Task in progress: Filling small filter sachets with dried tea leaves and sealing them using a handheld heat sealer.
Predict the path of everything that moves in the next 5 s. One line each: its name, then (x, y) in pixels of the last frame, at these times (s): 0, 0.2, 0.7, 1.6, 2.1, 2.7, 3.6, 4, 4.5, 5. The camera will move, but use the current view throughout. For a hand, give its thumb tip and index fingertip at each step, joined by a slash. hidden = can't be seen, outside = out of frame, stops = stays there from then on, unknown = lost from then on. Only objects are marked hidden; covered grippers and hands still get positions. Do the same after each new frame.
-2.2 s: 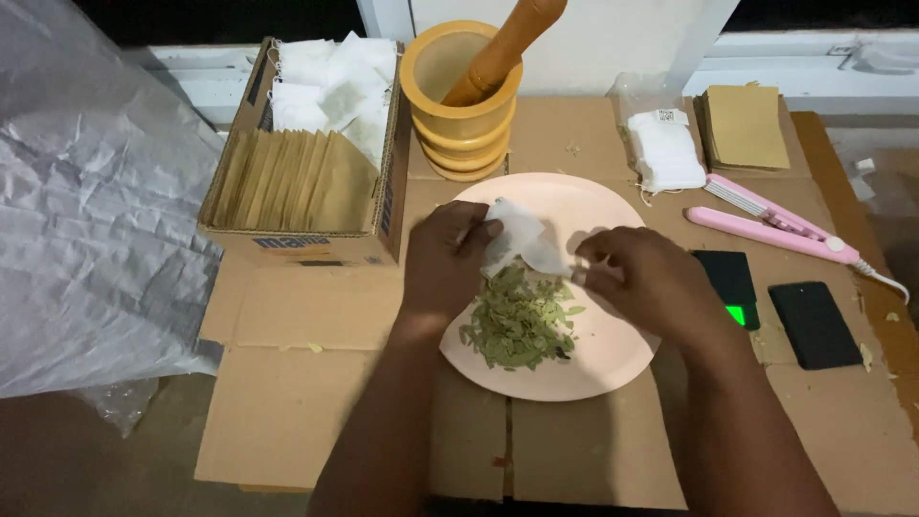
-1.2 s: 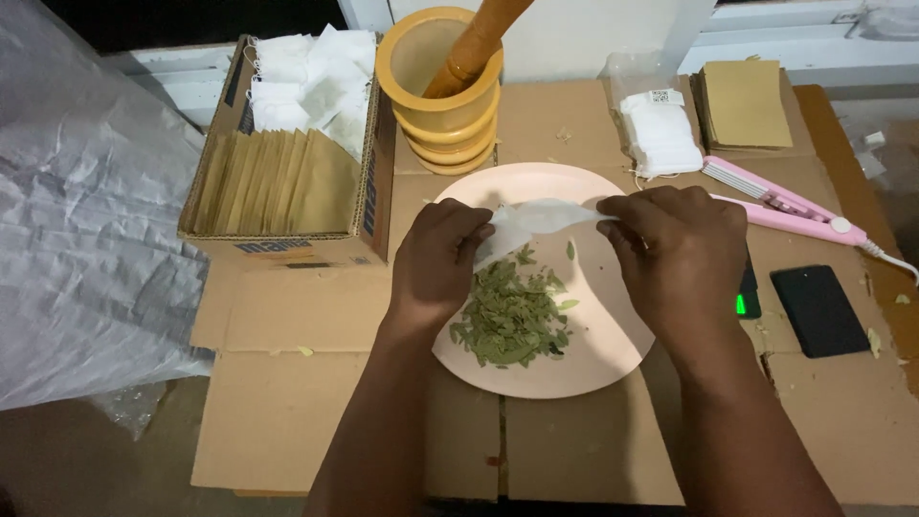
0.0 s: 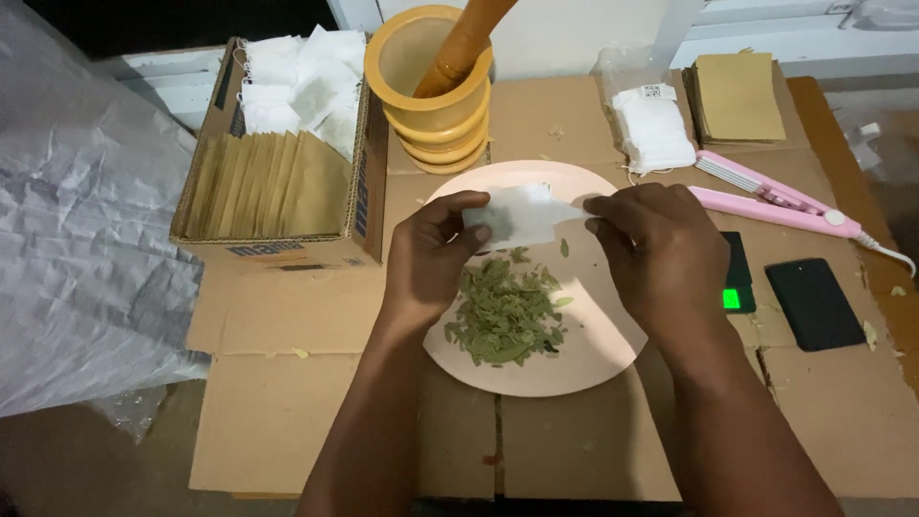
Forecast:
white filter sachet: (510, 217) (511, 213) (520, 225) (509, 215) (509, 218) (508, 221) (504, 217) (508, 243) (491, 242) (477, 229)
white plastic spoon: (579, 213) (587, 205) (570, 226) (572, 219) (567, 219) (563, 228) (577, 221) (553, 236) (557, 234) (576, 220)
left hand: (477, 230)/(484, 199) (476, 229)/(483, 198) (483, 232)/(488, 200) (478, 227)/(478, 193) (480, 226)/(481, 190) (479, 233)/(482, 195) (466, 235)/(474, 195) (515, 275)/(502, 182) (494, 262)/(495, 205) (504, 229)/(489, 188)
right hand: (603, 223)/(594, 208) (609, 212)/(598, 202) (586, 224)/(577, 211) (586, 227)/(580, 206) (586, 225)/(578, 207) (577, 232)/(572, 212) (593, 228)/(585, 207) (574, 241)/(562, 223) (582, 235)/(567, 220) (590, 225)/(580, 207)

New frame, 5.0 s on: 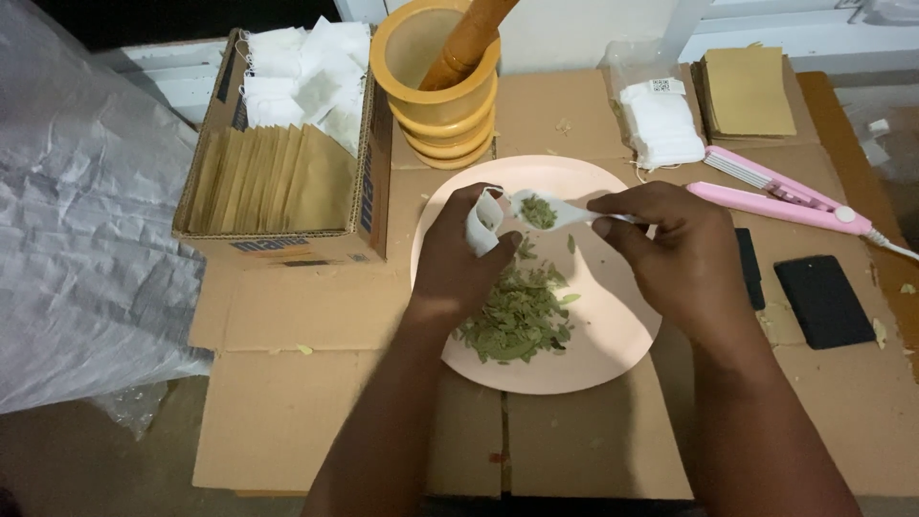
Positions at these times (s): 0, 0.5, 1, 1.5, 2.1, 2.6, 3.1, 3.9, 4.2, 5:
white filter sachet: (484, 224) (475, 221) (524, 248) (536, 265) (526, 265) (521, 271) (513, 274) (513, 275) (512, 288) (497, 284)
white plastic spoon: (586, 215) (586, 241) (588, 249) stops
left hand: (511, 224)/(496, 182) (506, 225)/(500, 187) (534, 267)/(535, 206) (535, 278)/(553, 228) (518, 275)/(563, 265) (521, 288)/(565, 279) (525, 283)/(567, 270) (512, 295)/(571, 265) (509, 308)/(565, 284) (490, 302)/(565, 272)
right hand: (599, 221)/(590, 202) (612, 237)/(596, 225) (553, 235)/(549, 203) (600, 209)/(592, 188) (572, 229)/(564, 221) (551, 253)/(539, 242) (599, 209)/(593, 193) (594, 215)/(587, 201) (552, 274)/(532, 250) (586, 226)/(575, 197)

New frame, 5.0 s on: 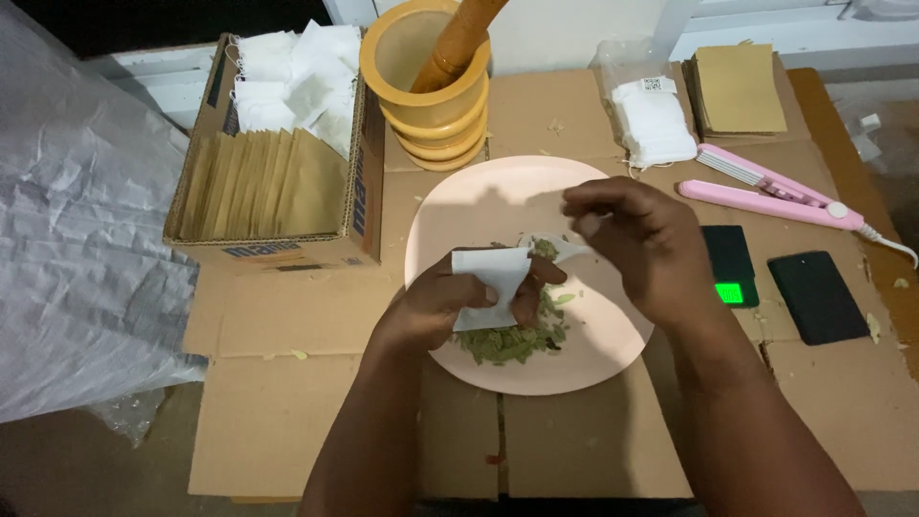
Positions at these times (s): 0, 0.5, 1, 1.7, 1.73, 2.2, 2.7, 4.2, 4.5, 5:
white filter sachet: (490, 286) (506, 292) (538, 258) (540, 253) (540, 255) (544, 250) (589, 216) (723, 239) (730, 243) (729, 244)
left hand: (484, 305)/(558, 273) (509, 311)/(566, 282) (538, 263)/(544, 232) (528, 254)/(533, 250) (528, 256)/(532, 252) (536, 261)/(538, 254) (514, 232)/(518, 208) (502, 233)/(500, 213) (503, 234)/(501, 214) (488, 224)/(490, 210)
right hand: (578, 226)/(566, 198) (545, 265)/(534, 230) (564, 232)/(563, 213) (555, 240)/(556, 212) (557, 239)/(557, 211) (567, 235)/(563, 206) (608, 209)/(619, 161) (745, 220)/(731, 196) (781, 214)/(713, 193) outside

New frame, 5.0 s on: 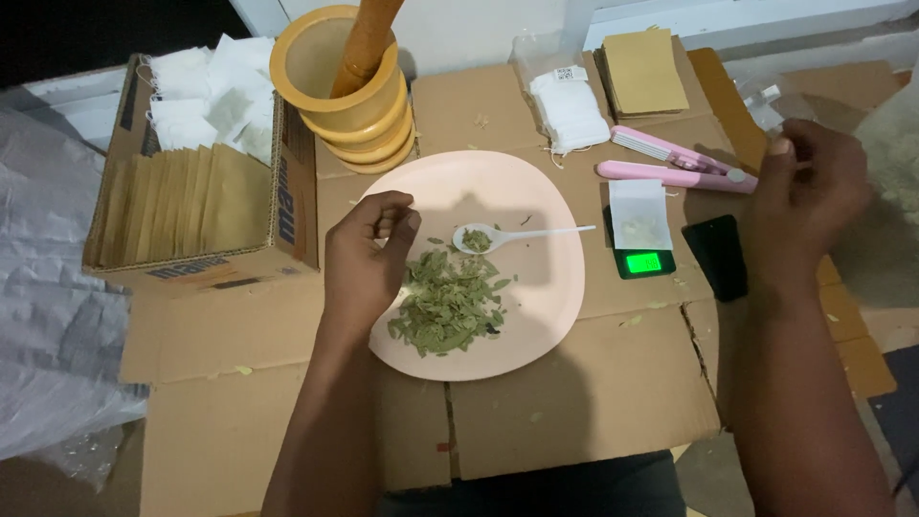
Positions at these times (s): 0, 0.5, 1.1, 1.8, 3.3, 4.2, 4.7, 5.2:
white filter sachet: (639, 214) (639, 214) (639, 214) (637, 225) (446, 230) (405, 223) (404, 223) (420, 244)
white plastic spoon: (515, 234) (515, 234) (515, 234) (515, 234) hidden (520, 236) (517, 199) (506, 203)
left hand: (411, 218)/(413, 205) (408, 215)/(410, 200) (412, 216)/(412, 203) (413, 219)/(413, 205) (447, 258)/(431, 212) (382, 213)/(391, 211) (383, 221)/(391, 235) (409, 228)/(403, 253)
right hand: (784, 140)/(784, 126) (778, 135)/(779, 123) (757, 149)/(757, 127) (643, 178)/(620, 182) (457, 191)/(462, 196) (532, 238)/(520, 229) (526, 205)/(525, 193) (516, 198)/(510, 192)

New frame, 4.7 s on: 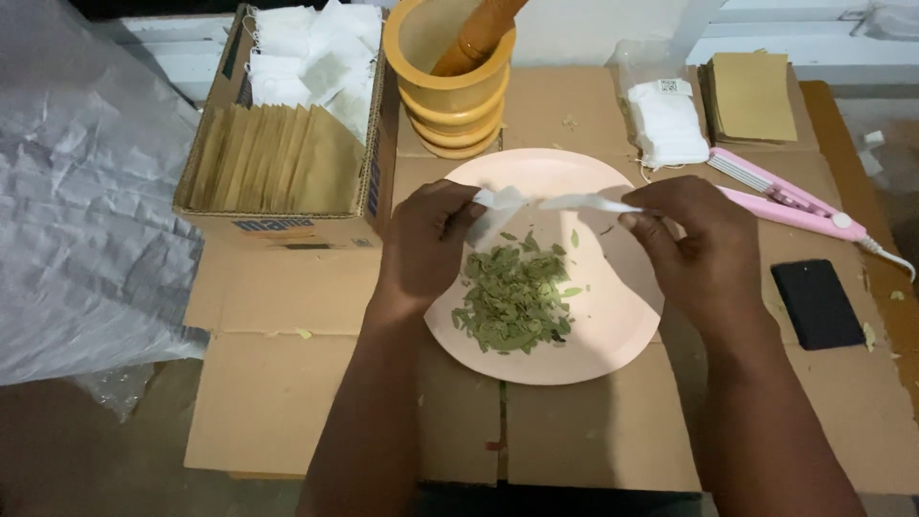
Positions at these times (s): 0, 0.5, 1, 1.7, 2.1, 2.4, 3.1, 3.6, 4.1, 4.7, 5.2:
white filter sachet: (494, 213) (505, 237) (515, 242) (534, 225) stops
white plastic spoon: (606, 205) (595, 208) (594, 215) (627, 202) (630, 203) (629, 204) (615, 207) (616, 206) (615, 207) (617, 205) (625, 202)
left hand: (472, 207)/(476, 223) (495, 218)/(483, 243) (510, 221)/(491, 247) (513, 242)/(516, 182) (510, 245)/(526, 191) (500, 239)/(528, 191) (508, 228)/(522, 186) (501, 226)/(515, 188) (501, 221)/(513, 185) (501, 222)/(516, 186) (495, 219)/(511, 183)
right hand: (627, 214)/(629, 201) (618, 205)/(617, 198) (608, 215)/(620, 177) (651, 188)/(660, 189) (644, 194)/(648, 198) (644, 195)/(648, 199) (637, 186)/(640, 190) (639, 185)/(644, 189) (640, 186)/(643, 187) (643, 183)/(646, 188) (653, 180)/(656, 184)

